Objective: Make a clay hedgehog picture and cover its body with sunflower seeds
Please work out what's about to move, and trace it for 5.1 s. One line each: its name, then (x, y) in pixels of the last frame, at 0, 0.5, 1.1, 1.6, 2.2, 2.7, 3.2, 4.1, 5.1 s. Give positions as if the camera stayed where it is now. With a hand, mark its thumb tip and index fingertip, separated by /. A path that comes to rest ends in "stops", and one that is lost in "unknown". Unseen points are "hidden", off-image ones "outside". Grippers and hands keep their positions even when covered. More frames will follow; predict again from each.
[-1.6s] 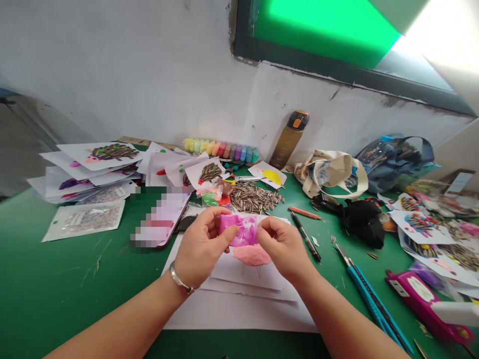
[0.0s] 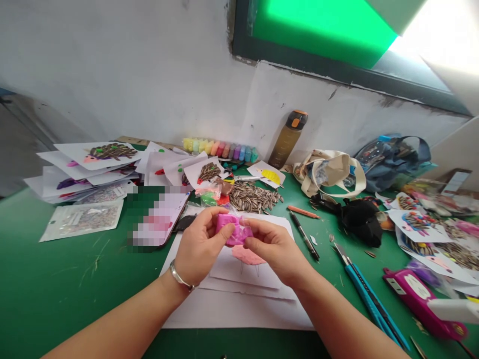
small plastic bag of magenta clay: (234, 229) (235, 232) (235, 234) (235, 230) (228, 223) (222, 214) (228, 204) stops
small piece of magenta clay: hidden hidden hidden hidden (257, 236) (257, 228) (260, 225) (246, 228) (246, 229)
left hand: (235, 226)/(229, 214) (236, 226)/(229, 213) (236, 224)/(229, 215) (238, 225)/(230, 216) (232, 216)/(223, 210) (220, 205)/(217, 199) (232, 205)/(223, 184) (249, 226)/(251, 228) (249, 229)/(246, 230)
right hand: (242, 240)/(237, 226) (244, 248)/(244, 243) (241, 259)/(240, 247) (244, 252)/(247, 251) (250, 245)/(252, 242) (262, 227)/(254, 222) (264, 227)/(264, 228) (244, 240)/(245, 215) (256, 230)/(249, 231)

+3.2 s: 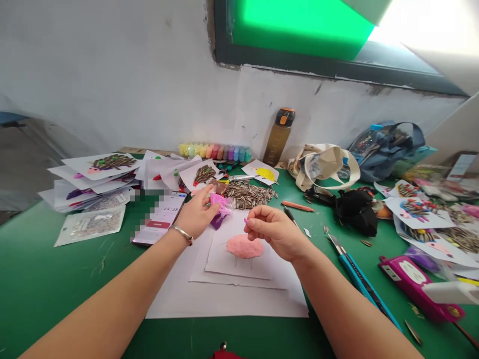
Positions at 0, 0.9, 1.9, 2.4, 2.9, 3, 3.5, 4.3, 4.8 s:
small piece of magenta clay: (246, 220) (235, 224) (234, 225) (234, 226) (227, 221) (226, 220) (220, 216) (222, 232) (222, 241)
white paper with pink clay hedgehog body: (242, 249) (242, 249) (242, 249) (242, 249) (242, 249) (242, 249) (244, 236) (222, 241) (222, 241)
stack of large white paper sheets: (231, 283) (231, 283) (231, 283) (231, 283) (231, 283) (231, 283) (230, 273) (227, 278) (227, 278)
left hand: (222, 204)/(215, 185) (235, 221)/(239, 224) (236, 224)/(235, 226) (238, 224)/(239, 232) (236, 224)/(234, 235) (231, 221)/(229, 226) (224, 220)/(223, 218) (235, 220)/(233, 239) (221, 231)/(227, 233)
right hand: (248, 222)/(251, 223) (233, 235)/(235, 212) (244, 226)/(238, 227) (236, 236)/(227, 228) (232, 232)/(228, 231) (242, 227)/(236, 220) (272, 236)/(257, 226) (236, 232)/(230, 239) (231, 238)/(225, 243)

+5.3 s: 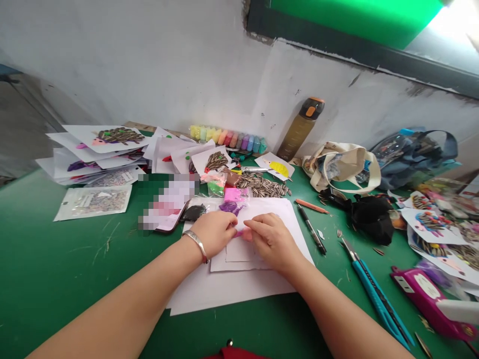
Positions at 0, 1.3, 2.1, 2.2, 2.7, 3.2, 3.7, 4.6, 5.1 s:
right hand: (251, 231)/(241, 229) (249, 243)/(238, 242) (254, 243)/(242, 241) (254, 244)/(244, 243) (255, 240)/(244, 238) (256, 237)/(243, 235) (251, 244)/(233, 237) (257, 240)/(238, 235) (257, 236)/(242, 238)

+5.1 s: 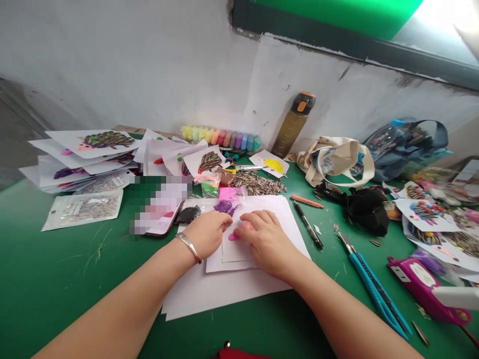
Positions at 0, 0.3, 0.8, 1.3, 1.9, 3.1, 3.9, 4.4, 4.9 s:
left hand: (223, 224)/(232, 226) (223, 223)/(232, 225) (224, 224)/(232, 225) (225, 224)/(232, 226) (229, 229)/(236, 235) (228, 236)/(240, 238) (227, 236)/(238, 241) (224, 234)/(240, 233) (223, 237)/(236, 240)
right hand: (253, 235)/(237, 238) (250, 238)/(235, 238) (251, 249)/(233, 242) (255, 257)/(234, 244) (267, 253)/(243, 238) (260, 254)/(242, 235) (260, 256)/(242, 238) (256, 259)/(237, 242) (257, 259)/(239, 240)

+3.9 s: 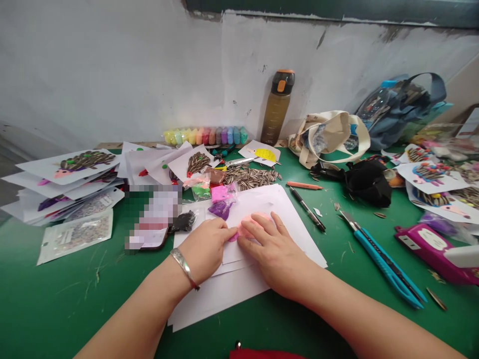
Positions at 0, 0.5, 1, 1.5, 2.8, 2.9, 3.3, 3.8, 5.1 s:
left hand: (223, 237)/(236, 240) (220, 236)/(237, 232) (219, 240)/(235, 239) (220, 243)/(231, 248) (217, 235)/(227, 243) (216, 235)/(228, 243) (215, 241)/(231, 243) stops
right hand: (259, 252)/(239, 237) (256, 255)/(235, 242) (257, 255)/(236, 239) (258, 256)/(234, 241) (251, 251)/(230, 243) (251, 252)/(230, 242) (258, 257)/(236, 247) (258, 257)/(235, 246) (262, 249)/(237, 234)

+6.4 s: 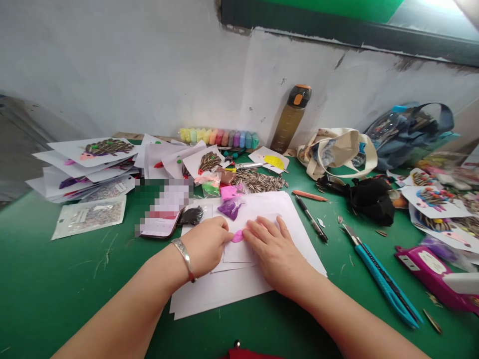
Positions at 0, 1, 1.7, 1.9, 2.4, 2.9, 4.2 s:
left hand: (230, 239)/(235, 245) (230, 238)/(235, 244) (221, 238)/(240, 234) (218, 241)/(238, 240) (219, 243)/(242, 233) (219, 247)/(243, 230) (223, 249)/(239, 243)
right hand: (264, 249)/(243, 235) (259, 251)/(240, 234) (263, 253)/(239, 233) (263, 251)/(241, 236) (276, 249)/(250, 232) (286, 247)/(259, 233) (245, 256)/(241, 236)

